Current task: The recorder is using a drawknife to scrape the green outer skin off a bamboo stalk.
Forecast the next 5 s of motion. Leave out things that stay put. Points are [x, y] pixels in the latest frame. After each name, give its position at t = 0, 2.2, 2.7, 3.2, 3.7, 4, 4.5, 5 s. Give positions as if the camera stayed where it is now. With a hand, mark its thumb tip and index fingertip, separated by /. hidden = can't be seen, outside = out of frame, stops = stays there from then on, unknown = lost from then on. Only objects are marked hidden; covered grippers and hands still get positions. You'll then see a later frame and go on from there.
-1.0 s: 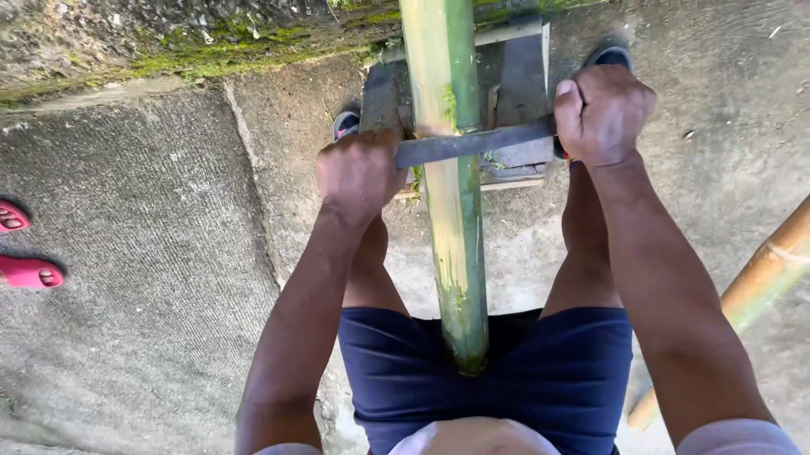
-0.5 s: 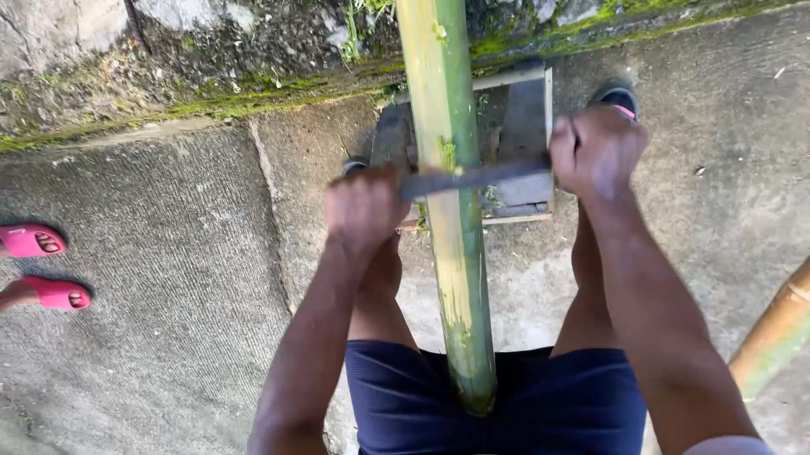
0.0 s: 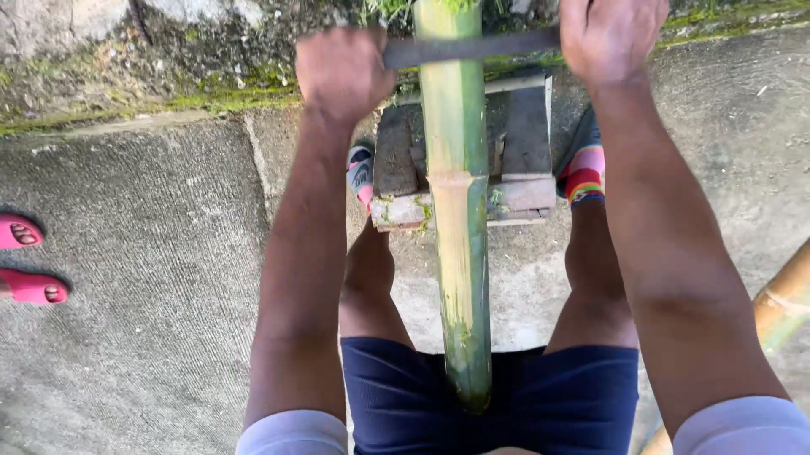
dark metal drawknife: [471, 48] [464, 15] [456, 16] [465, 6] [470, 48] [475, 253] [472, 206] [417, 26]
left hand: [375, 58]/[374, 54] [369, 32]/[360, 24] [369, 26]/[354, 25] [377, 23]/[370, 32] [378, 72]/[375, 78] [407, 251]/[397, 261] [398, 194]/[390, 209] unknown
right hand: outside/[588, 3] outside outside outside outside [555, 204]/[570, 222] [570, 155]/[581, 187] [581, 24]/[587, 29]

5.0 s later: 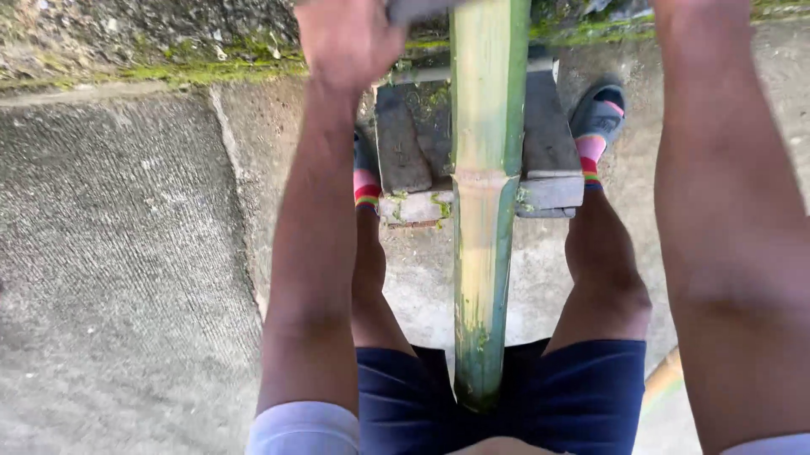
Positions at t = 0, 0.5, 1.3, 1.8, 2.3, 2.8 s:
dark metal drawknife: [437, 5] [501, 331] [515, 6] [496, 259] [501, 360] [504, 245]
right hand: [622, 7]/[628, 13] [586, 304]/[601, 324] outside/[652, 0] [590, 211]/[600, 229] [583, 326]/[594, 345] [588, 209]/[601, 230]

